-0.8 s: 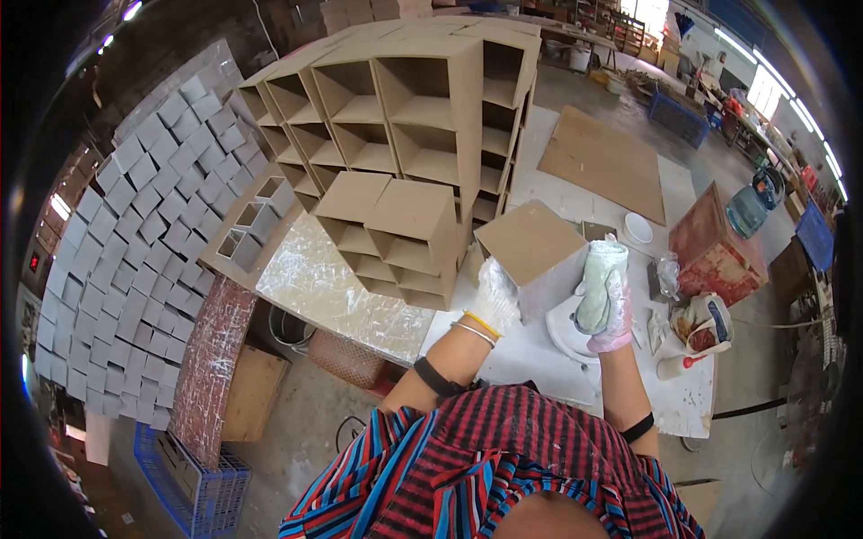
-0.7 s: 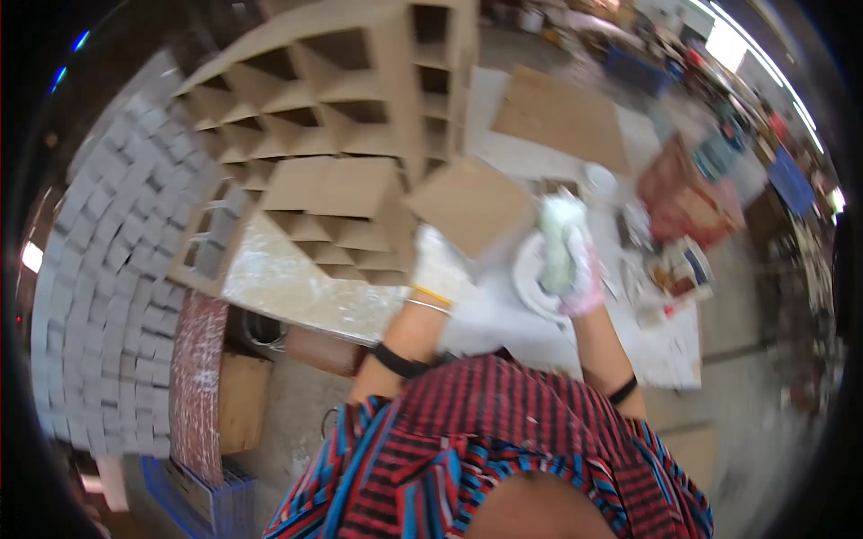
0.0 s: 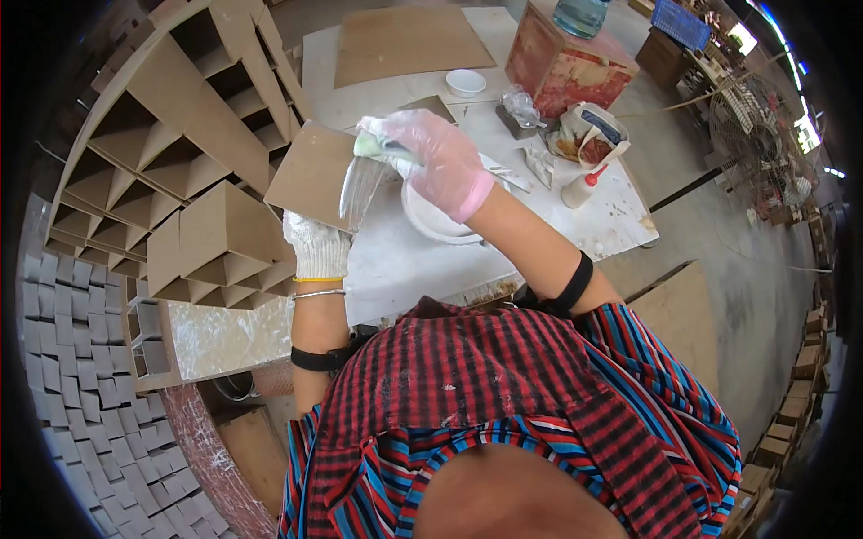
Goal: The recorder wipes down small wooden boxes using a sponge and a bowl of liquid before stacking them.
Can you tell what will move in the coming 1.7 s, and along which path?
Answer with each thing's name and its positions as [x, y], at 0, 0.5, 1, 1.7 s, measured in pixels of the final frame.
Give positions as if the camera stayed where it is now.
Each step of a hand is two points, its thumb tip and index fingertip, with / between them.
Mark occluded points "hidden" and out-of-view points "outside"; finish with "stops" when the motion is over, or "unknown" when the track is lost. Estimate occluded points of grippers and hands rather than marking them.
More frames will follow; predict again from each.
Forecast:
small wooden box: [324, 178] [322, 171] [320, 180] [338, 203]
pale green sponge: [380, 146] [348, 210] [394, 143] [370, 166]
left hand: [311, 177]/[320, 158] [322, 179]/[334, 160] [299, 181]/[319, 160] [349, 196]/[343, 175]
right hand: [380, 176]/[360, 140] [376, 209]/[346, 183] [406, 161]/[381, 124] [373, 170]/[343, 157]

